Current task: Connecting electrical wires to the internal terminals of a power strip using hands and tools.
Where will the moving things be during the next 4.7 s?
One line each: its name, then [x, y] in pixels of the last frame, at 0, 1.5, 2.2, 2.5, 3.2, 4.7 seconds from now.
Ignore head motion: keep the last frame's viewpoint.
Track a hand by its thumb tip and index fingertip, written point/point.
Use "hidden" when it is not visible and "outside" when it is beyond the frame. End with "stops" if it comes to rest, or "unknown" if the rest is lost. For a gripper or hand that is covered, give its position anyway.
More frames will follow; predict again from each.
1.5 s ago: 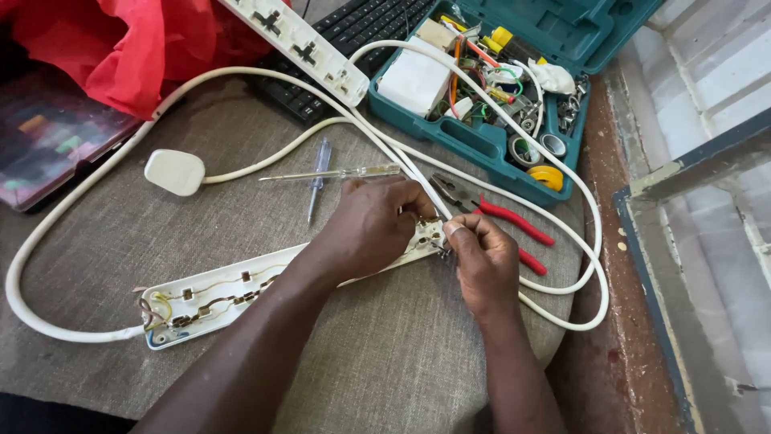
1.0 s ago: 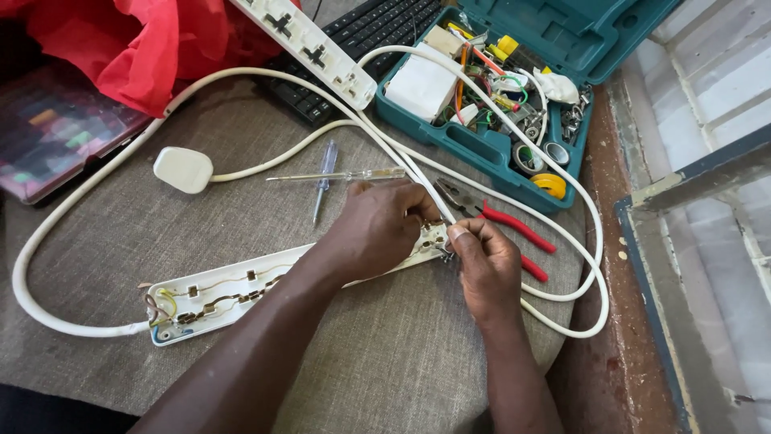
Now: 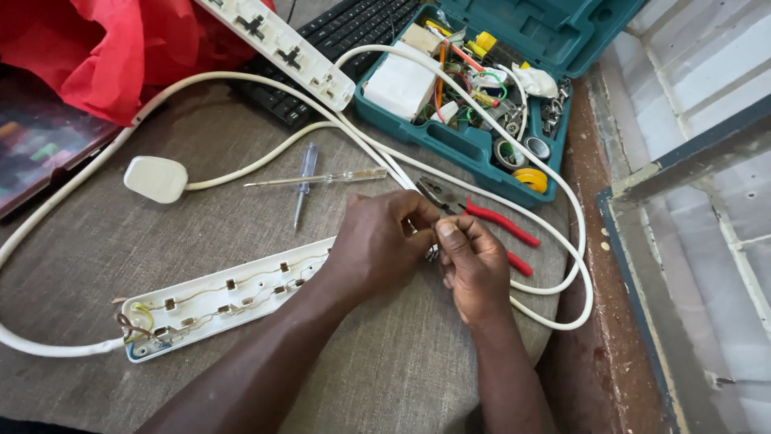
small dark sandpaper piece: hidden [445, 233] [444, 232] [443, 229] [441, 231] [472, 224]
right hand: [445, 226]/[438, 228] [449, 242]/[447, 223] [442, 246]/[448, 225] [445, 243]/[450, 224] [443, 244]/[445, 224] [473, 239]/[473, 229]

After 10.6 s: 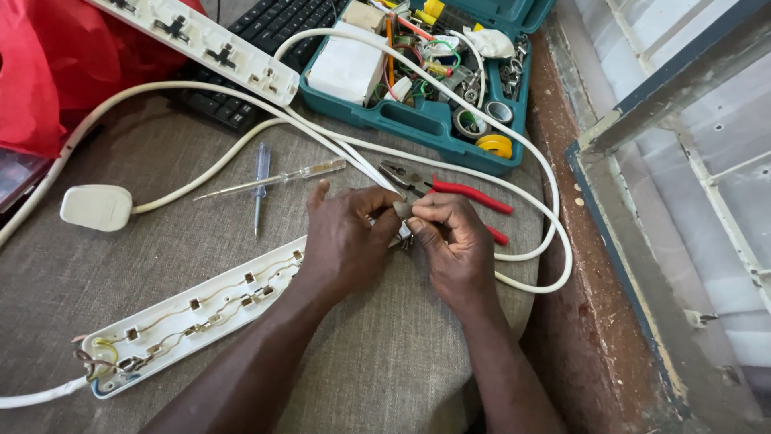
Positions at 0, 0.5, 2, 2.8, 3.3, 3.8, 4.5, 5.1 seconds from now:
small dark sandpaper piece: [402, 210] [403, 210] [420, 202] [403, 210] stops
right hand: [412, 216]/[414, 207] [412, 213]/[416, 207] [435, 215]/[424, 199] [412, 223]/[417, 218] stops

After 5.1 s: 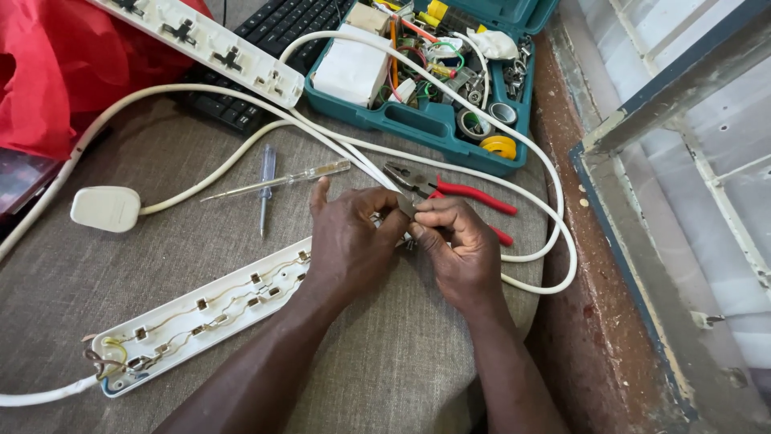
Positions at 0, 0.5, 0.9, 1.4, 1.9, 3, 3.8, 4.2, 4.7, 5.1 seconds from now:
small dark sandpaper piece: [406, 206] [408, 208] [458, 201] [469, 219] [475, 222] [467, 225] [468, 224] [471, 227] [465, 227] [455, 214]
left hand: [409, 208]/[413, 212] [406, 210]/[416, 213] [406, 212]/[408, 209] [415, 219]/[414, 215] [416, 223]/[415, 228] [409, 228]/[413, 235] [411, 220]/[412, 223] [409, 219]/[413, 225] [410, 219]/[413, 222] [409, 215]/[414, 217]
right hand: [414, 224]/[418, 217] [412, 223]/[417, 218] [452, 208]/[460, 188] [431, 218]/[429, 194] [437, 210]/[427, 207] [430, 218]/[422, 216] [427, 221]/[421, 216] [430, 214]/[421, 202] [424, 218]/[418, 212] [432, 227]/[428, 209]

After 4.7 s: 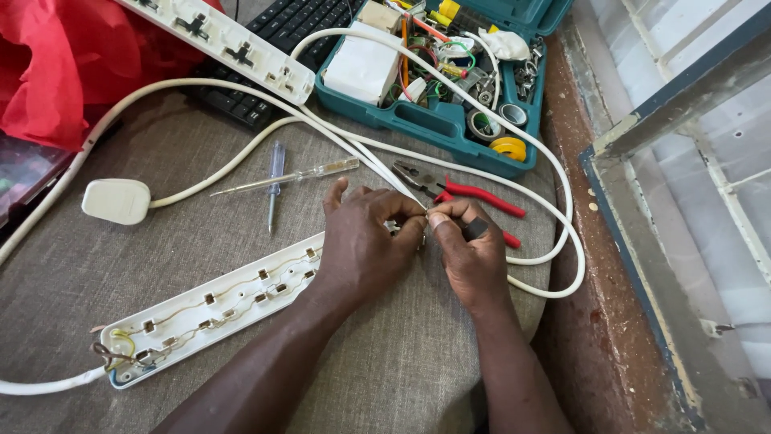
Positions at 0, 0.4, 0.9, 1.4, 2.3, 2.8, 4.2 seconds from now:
small dark sandpaper piece: [475, 228] [464, 215] [446, 206] [445, 206] [448, 220] hidden hidden
left hand: [420, 219]/[423, 222] [419, 214]/[424, 217] [416, 212]/[421, 210] [412, 208]/[418, 207] [416, 216]/[417, 220] [428, 225]/[421, 222] [419, 216]/[420, 215]
right hand: [433, 218]/[427, 212] [441, 227]/[438, 209] [457, 217]/[428, 219] [452, 220]/[438, 212] [427, 221]/[423, 215] [498, 205]/[488, 205] [434, 215]/[431, 203]

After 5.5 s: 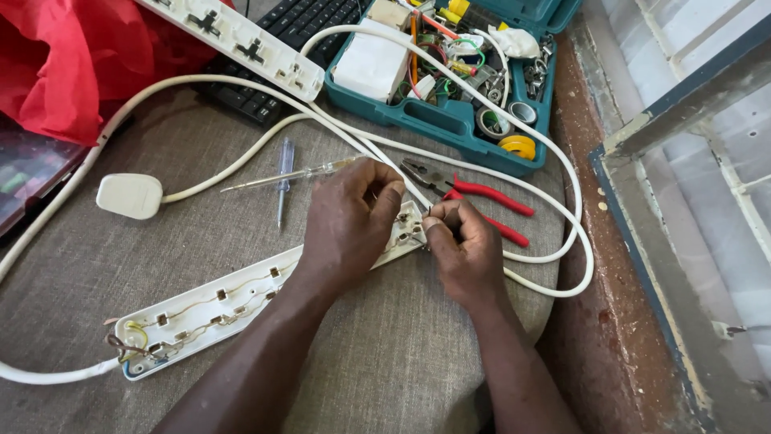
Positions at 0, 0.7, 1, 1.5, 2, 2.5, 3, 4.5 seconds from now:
left hand: [395, 183]/[399, 184] [418, 199]/[419, 205] [395, 201]/[393, 199] [384, 217]/[386, 222] [391, 213]/[395, 216] [391, 207]/[394, 210] [390, 215]/[399, 214] [396, 221]/[413, 217]
right hand: [429, 225]/[423, 225] [437, 218]/[427, 218] [442, 216]/[432, 215] [441, 216]/[428, 216] [430, 223]/[422, 223] [426, 226]/[416, 229] [423, 229]/[412, 232] [415, 231]/[415, 230]

